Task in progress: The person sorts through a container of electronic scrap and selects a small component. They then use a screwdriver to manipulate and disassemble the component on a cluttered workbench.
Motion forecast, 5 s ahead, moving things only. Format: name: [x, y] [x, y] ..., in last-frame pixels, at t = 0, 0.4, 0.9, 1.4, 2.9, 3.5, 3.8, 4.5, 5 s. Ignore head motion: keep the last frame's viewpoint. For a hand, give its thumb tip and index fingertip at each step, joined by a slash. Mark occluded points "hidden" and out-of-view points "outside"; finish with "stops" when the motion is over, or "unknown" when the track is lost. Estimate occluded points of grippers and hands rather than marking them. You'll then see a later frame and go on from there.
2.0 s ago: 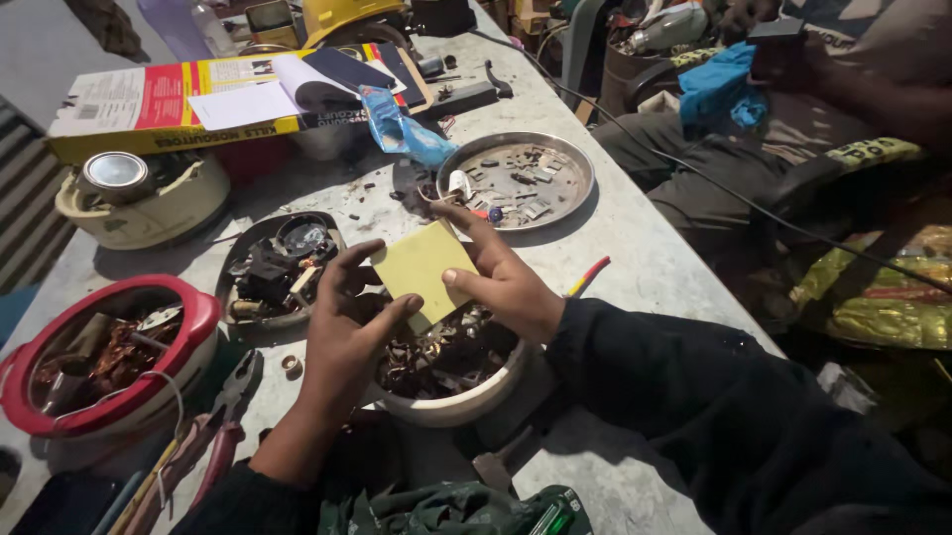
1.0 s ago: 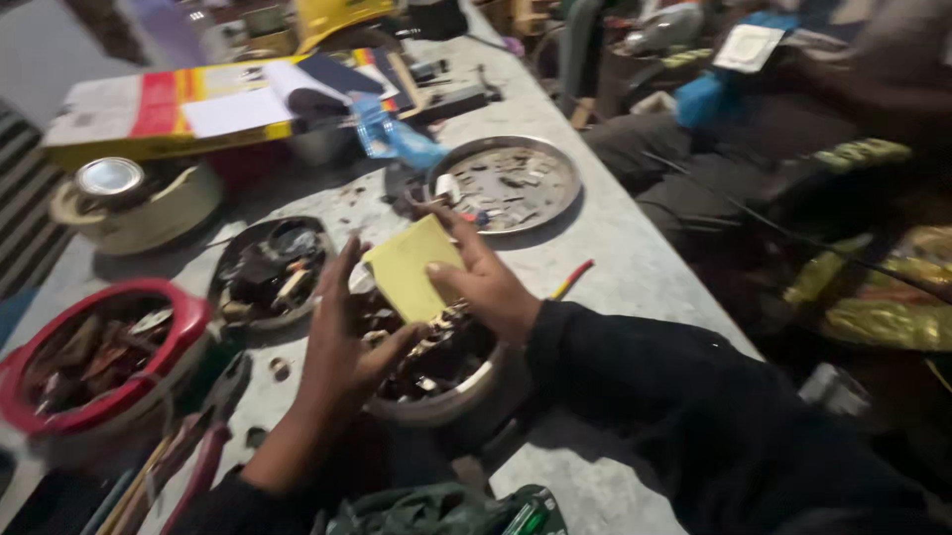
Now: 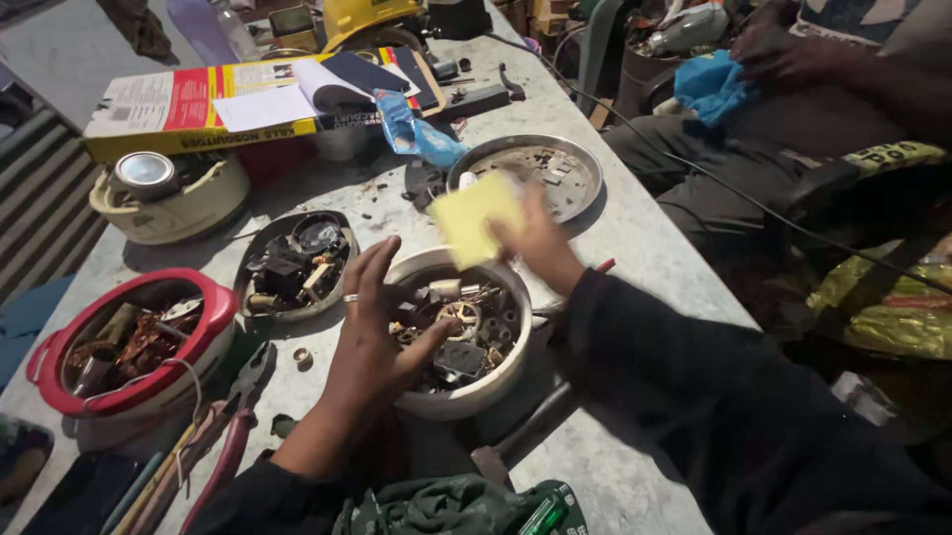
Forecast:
yellow sticky-note pad: [476, 217] [673, 172] [603, 189] [610, 207] [600, 204] stops
left hand: [451, 327]/[393, 240] [447, 320]/[403, 240] [436, 302]/[386, 232] [456, 327]/[408, 254] [411, 291]/[391, 252] [450, 328]/[434, 270] [437, 307]/[421, 271] [418, 283]/[412, 286] [411, 274]/[409, 254]
right hand: [486, 218]/[512, 159] [670, 148]/[702, 92] [585, 173]/[605, 150] [590, 198]/[628, 156] [456, 300]/[443, 268] [469, 266]/[455, 239] [461, 282]/[446, 260] [445, 284]/[432, 277] [453, 269]/[452, 251]

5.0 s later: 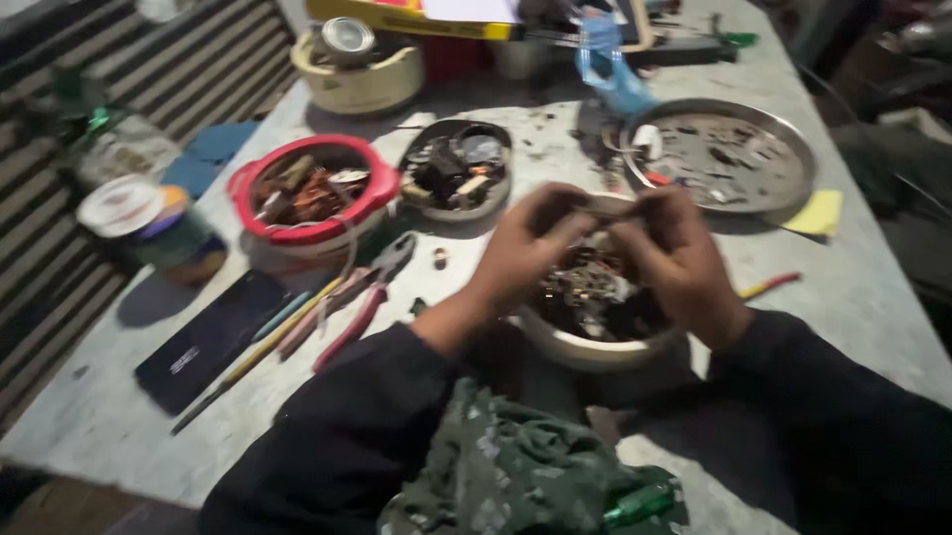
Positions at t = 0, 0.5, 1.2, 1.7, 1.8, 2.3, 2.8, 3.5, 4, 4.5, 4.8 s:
white bowl of electronic scrap: [598, 285] [598, 285] [570, 259] [549, 244] [550, 246] [554, 247] stops
pliers with red and yellow handles: [756, 290] [756, 290] [756, 290] [743, 395] [741, 415] [729, 510] [685, 468] stops
dark metal hammer: [654, 421] [654, 421] [654, 421] [652, 416] [660, 421] [670, 475] [695, 488] stops
small tangle of copper wire: hidden hidden hidden hidden hidden hidden hidden hidden hidden [526, 167] [510, 154]
left hand: [584, 221]/[585, 201] [593, 261]/[594, 221] [608, 346]/[621, 256] [595, 328]/[600, 239] [597, 327]/[600, 238] [605, 290]/[598, 220] [561, 241]/[563, 201] [535, 222]/[549, 197] [521, 229]/[528, 221] [518, 175]/[531, 146] [510, 167]/[513, 136]
right hand: [626, 231]/[631, 212] [610, 249]/[608, 215] [723, 254]/[712, 231] [724, 346]/[707, 334] [716, 373]/[693, 357] [697, 478]/[680, 460] [698, 324]/[666, 291] [651, 340]/[644, 314] [652, 347]/[643, 315] [656, 334]/[639, 299] [658, 325]/[644, 297]

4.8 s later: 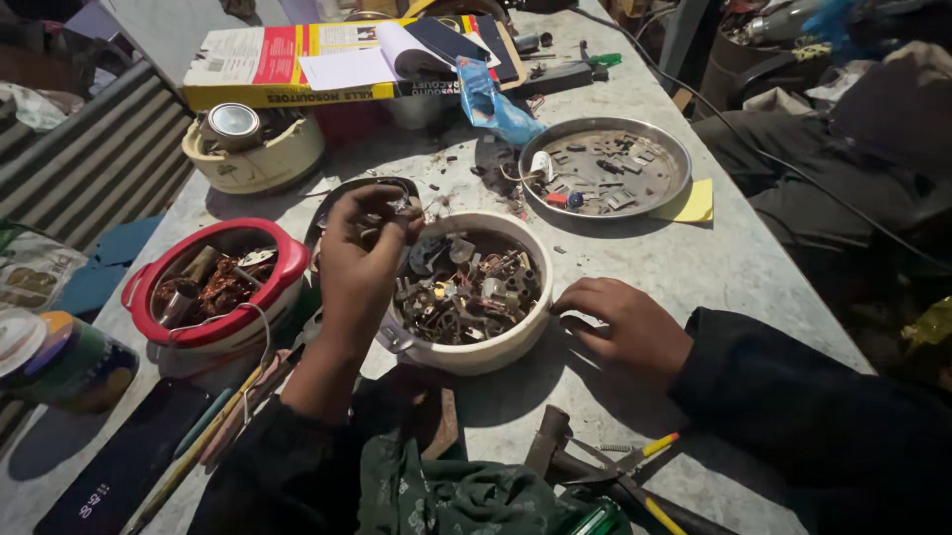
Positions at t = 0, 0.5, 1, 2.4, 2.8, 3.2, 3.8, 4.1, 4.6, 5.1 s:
small tangle of copper wire: [399, 210] [486, 251] [567, 317] [562, 314] [566, 316] [500, 286] [563, 344] [561, 363] [575, 345] [575, 351]
left hand: [401, 222]/[398, 193] [470, 255]/[474, 240] [556, 338]/[559, 303] [536, 315]/[548, 311] [529, 313]/[544, 303] [486, 284]/[503, 274] [551, 336]/[561, 328] [555, 355]/[558, 341] [548, 343]/[576, 333] [569, 381]/[567, 359]
right hand: [579, 336]/[560, 313] [573, 311]/[567, 255] [604, 332]/[587, 323] [593, 325]/[588, 317] [608, 313]/[596, 314] [619, 261]/[609, 268] [598, 352]/[559, 284] [567, 418]/[548, 312] [611, 349]/[558, 312] [599, 350]/[543, 320]

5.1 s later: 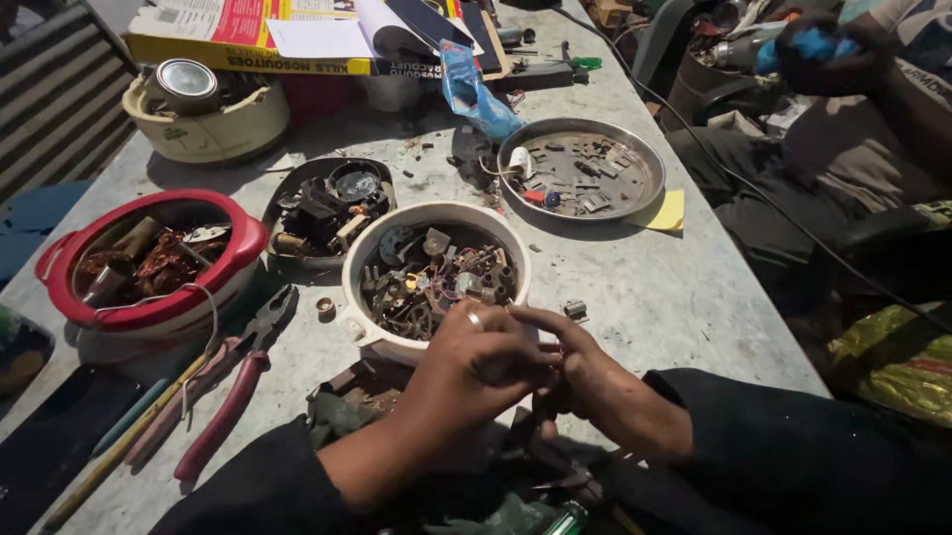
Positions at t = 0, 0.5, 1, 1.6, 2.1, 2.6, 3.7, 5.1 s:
small tangle of copper wire: [550, 354] [568, 359] [587, 366] [399, 222] hidden hidden hidden hidden
small white and metal component with a ribbon strip: hidden hidden hidden hidden hidden [370, 292] [469, 354] [586, 425]
left hand: [541, 384]/[541, 362] [567, 391]/[545, 307] [572, 394]/[564, 287] [392, 217]/[407, 202] [164, 198]/[152, 186] [367, 290]/[352, 285] [488, 311]/[513, 266] [556, 433]/[554, 378]
right hand: [577, 354]/[519, 320] [573, 328]/[556, 345] [572, 392]/[564, 357] [542, 434]/[538, 331] [522, 423]/[501, 345] [519, 422]/[498, 346] [526, 413]/[516, 324] [613, 401]/[598, 397]

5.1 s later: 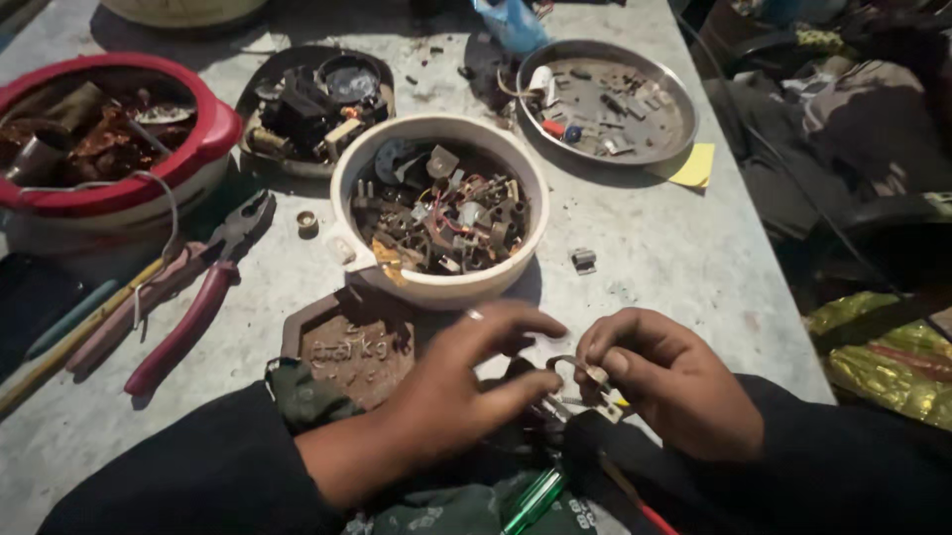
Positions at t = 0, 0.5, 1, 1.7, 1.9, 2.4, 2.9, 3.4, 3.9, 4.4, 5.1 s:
small white and metal component with a ribbon strip: [583, 380] [551, 385] [551, 370] [556, 369] [554, 359] [551, 352] [511, 317] [515, 322] [511, 334] [500, 314] [513, 331]
dark flat square block: hidden hidden hidden hidden hidden hidden hidden hidden hidden [831, 166] [659, 221]
left hand: [555, 386]/[560, 330] [538, 362]/[571, 364] [533, 363]/[564, 341] [534, 373]/[544, 328] [530, 363]/[546, 324] [529, 358]/[531, 353] [492, 323]/[496, 316] [495, 333]/[501, 322] [500, 345]/[494, 327] [491, 320]/[486, 293] [505, 342]/[490, 312]
right hand: [615, 360]/[599, 354] [621, 304]/[607, 290] [592, 328]/[569, 312] [581, 364]/[558, 331] [581, 363]/[564, 335] [581, 358]/[558, 371] [592, 315]/[580, 268] [620, 267]/[629, 213] [596, 298]/[590, 276] [599, 308]/[578, 285] [652, 250]/[647, 225]

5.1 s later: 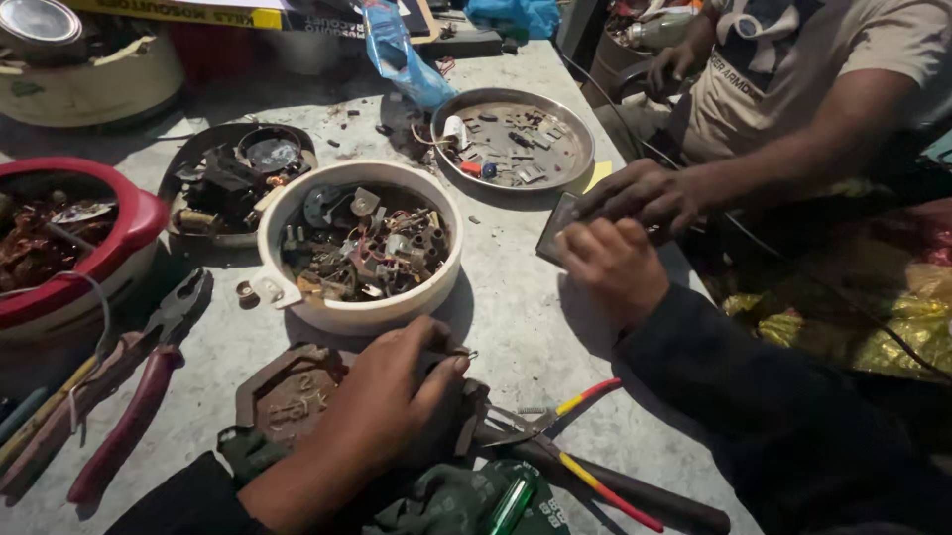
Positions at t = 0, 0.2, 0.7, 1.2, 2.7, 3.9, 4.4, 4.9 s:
small white and metal component with a ribbon strip: [463, 354] [462, 354] [472, 348] hidden [453, 346] [571, 245] [551, 277] [528, 312]
left hand: [457, 365]/[439, 341] [457, 366]/[440, 339] [467, 356]/[451, 338] [467, 331]/[466, 317] [438, 353]/[449, 336] [471, 373]/[471, 325] [474, 374]/[475, 330] [477, 377]/[467, 313]
right hand: [574, 258]/[565, 237] [562, 275]/[552, 255] [559, 277]/[541, 261] [286, 225]/[265, 206] [535, 315]/[521, 328] [572, 256]/[577, 240] [581, 264]/[572, 249] [560, 323]/[550, 303]

